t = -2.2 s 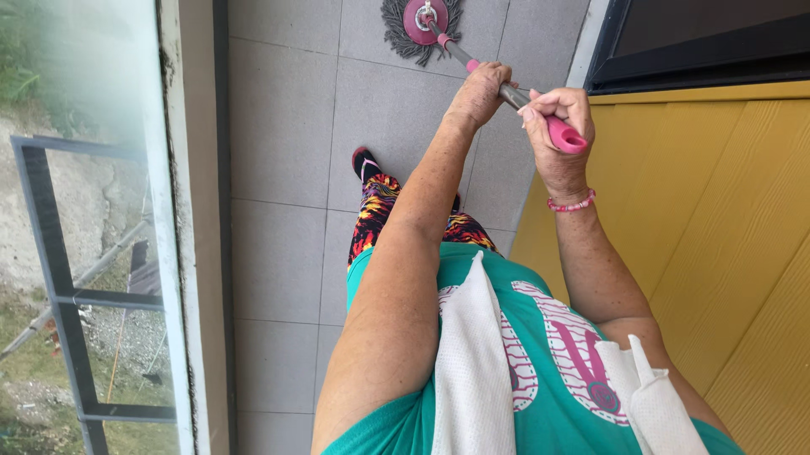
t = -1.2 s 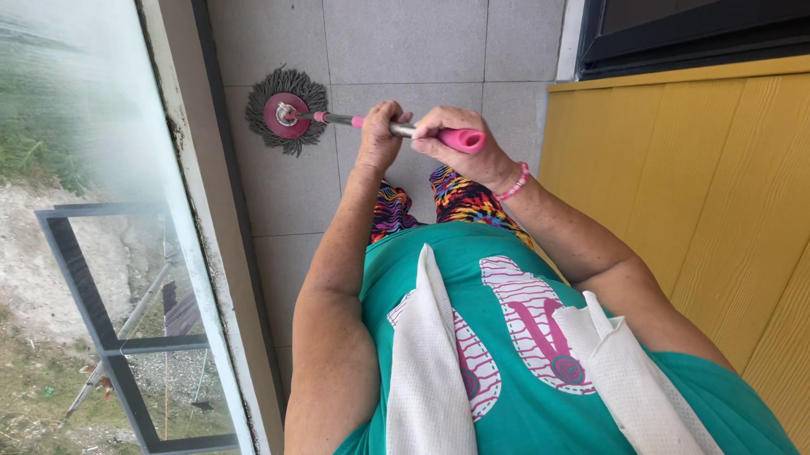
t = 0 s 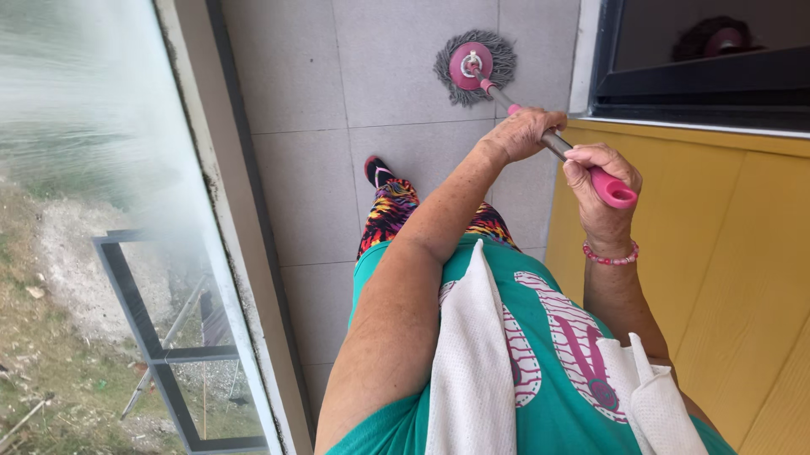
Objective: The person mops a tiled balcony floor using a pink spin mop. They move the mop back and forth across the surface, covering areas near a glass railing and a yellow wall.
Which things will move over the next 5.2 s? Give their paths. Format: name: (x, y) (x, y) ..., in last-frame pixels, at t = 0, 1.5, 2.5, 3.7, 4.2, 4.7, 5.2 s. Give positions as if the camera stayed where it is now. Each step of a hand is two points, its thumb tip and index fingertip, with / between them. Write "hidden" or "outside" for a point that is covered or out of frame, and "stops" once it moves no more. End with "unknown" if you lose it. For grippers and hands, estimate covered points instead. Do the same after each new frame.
pink spin mop: (514, 110) outside outside outside outside outside (327, 26)
left hand: (552, 140)/(557, 128) (575, 38)/(592, 29) outside outside outside outside (372, 35)/(373, 21)
right hand: (564, 161)/(571, 157) (624, 44)/(629, 26) outside outside outside outside (386, 23)/(379, 14)

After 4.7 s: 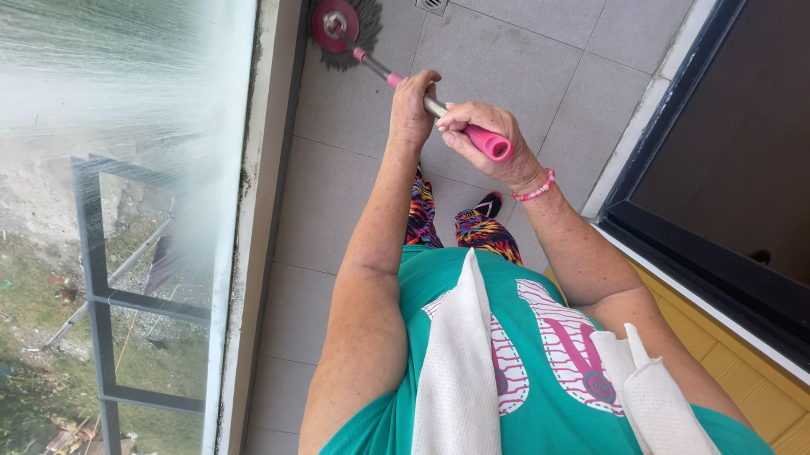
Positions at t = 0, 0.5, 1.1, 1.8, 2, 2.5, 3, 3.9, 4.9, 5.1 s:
pink spin mop: (394, 80) (451, 157) (603, 178) (558, 196) (559, 189) (535, 132) (525, 27) outside outside outside
left hand: (433, 87)/(436, 78) (472, 151)/(479, 143) (592, 208)/(610, 202) (552, 230)/(560, 231) (554, 227)/(561, 228) (532, 171)/(539, 166) (530, 108)/(540, 96) (544, 73)/(557, 55) outside outside
right hand: (446, 135)/(445, 127) (516, 204)/(515, 197) (663, 267)/(670, 261) (592, 313)/(607, 289) (595, 307)/(609, 283) (559, 238)/(569, 213) (537, 120)/(546, 100) (552, 58)/(555, 52) outside outside

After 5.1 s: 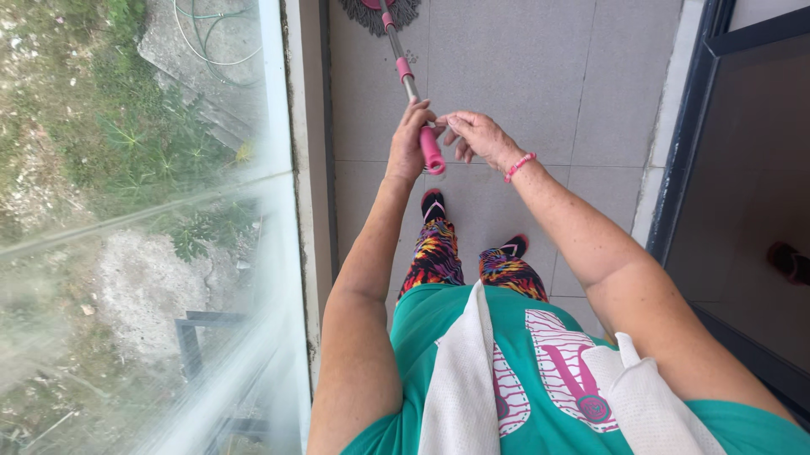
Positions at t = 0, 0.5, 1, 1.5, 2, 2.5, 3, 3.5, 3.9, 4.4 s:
pink spin mop: (404, 68) (377, 61) (347, 103) (385, 114) (426, 105) (554, 98) (671, 131) (667, 154) (598, 137) (455, 105)
left hand: (439, 128)/(432, 120) (416, 143)/(398, 148) (389, 172)/(371, 182) (411, 214)/(411, 201) (430, 194)/(452, 157) (546, 187)/(577, 162) (635, 191)/(672, 185) (672, 166)/(666, 143) (575, 135)/(563, 144) (374, 162)/(382, 167)
right hand: (451, 126)/(439, 119) (376, 115)/(372, 81) (350, 155)/(355, 139) (370, 158)/(366, 153) (397, 135)/(395, 133) (499, 122)/(501, 117) (602, 134)/(608, 135) (606, 134)/(617, 144) (542, 131)/(540, 136) (406, 138)/(405, 134)

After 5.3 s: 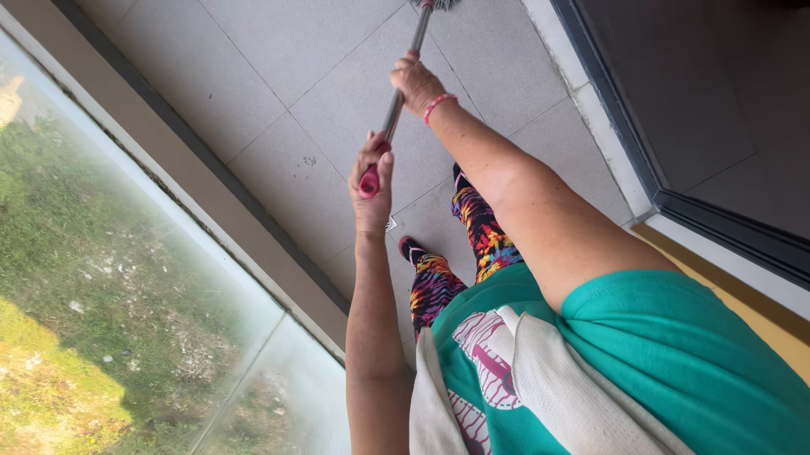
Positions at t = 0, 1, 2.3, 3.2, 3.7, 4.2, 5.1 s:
pink spin mop: (413, 56) (454, 54) outside outside outside outside outside
left hand: (389, 154)/(390, 160) (409, 113)/(398, 115) outside outside outside outside outside
right hand: (398, 86)/(400, 86) (424, 71)/(429, 71) outside outside outside outside outside

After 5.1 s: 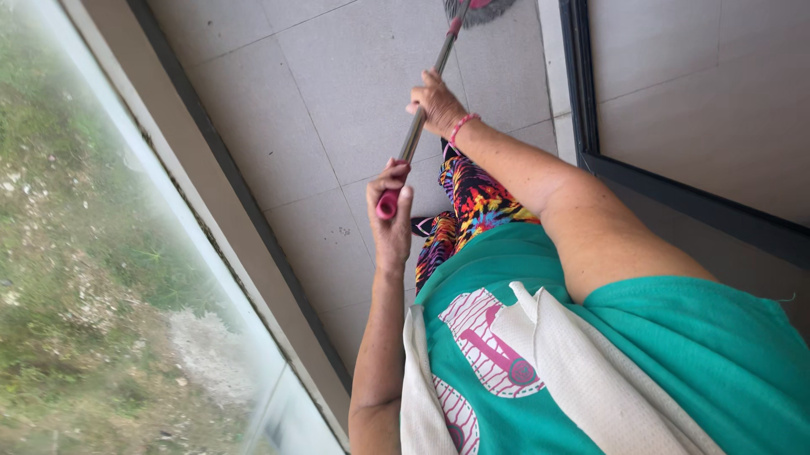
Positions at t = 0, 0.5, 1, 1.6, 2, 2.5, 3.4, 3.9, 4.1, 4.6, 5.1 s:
pink spin mop: (434, 77) (332, 250) (337, 265) (373, 51) (352, 67) (298, 215) (304, 258) (315, 243) (313, 280) (338, 348) (304, 306)
left hand: (408, 185)/(400, 185) (323, 383)/(319, 384) (351, 383)/(330, 377) (389, 162)/(387, 144) (377, 163)/(368, 163) (346, 307)/(342, 310) (329, 355)/(333, 355) (347, 341)/(348, 337) (347, 381)/(349, 377) (387, 418)/(390, 415) (353, 384)/(357, 382)
right hand: (409, 105)/(418, 102) (333, 272)/(336, 262) (353, 280)/(353, 278) (375, 71)/(375, 59) (357, 97)/(362, 84) (322, 228)/(321, 217) (330, 269)/(325, 262) (339, 252)/(338, 243) (342, 286)/(339, 277) (376, 340)/(374, 341) (342, 304)/(337, 306)

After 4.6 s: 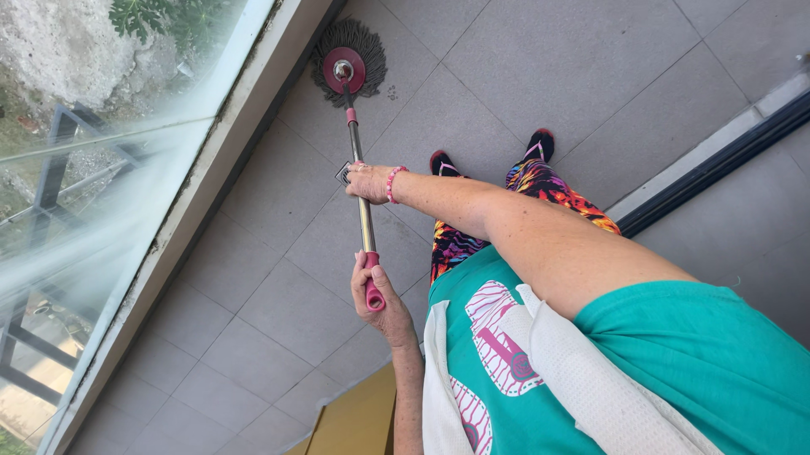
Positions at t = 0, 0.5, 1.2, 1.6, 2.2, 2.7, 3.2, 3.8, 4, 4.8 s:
pink spin mop: (358, 166) (390, 99) (649, 1) (807, 15) outside outside outside outside outside outside
left hand: (376, 269)/(376, 269) (389, 212)/(389, 214) (589, 86)/(586, 86) (761, 79)/(757, 74) (694, 31)/(687, 35) outside outside outside outside outside
right hand: (364, 198)/(361, 196) (385, 139)/(379, 135) (574, 40)/(580, 31) (702, 37)/(713, 37) outside outside outside outside outside outside

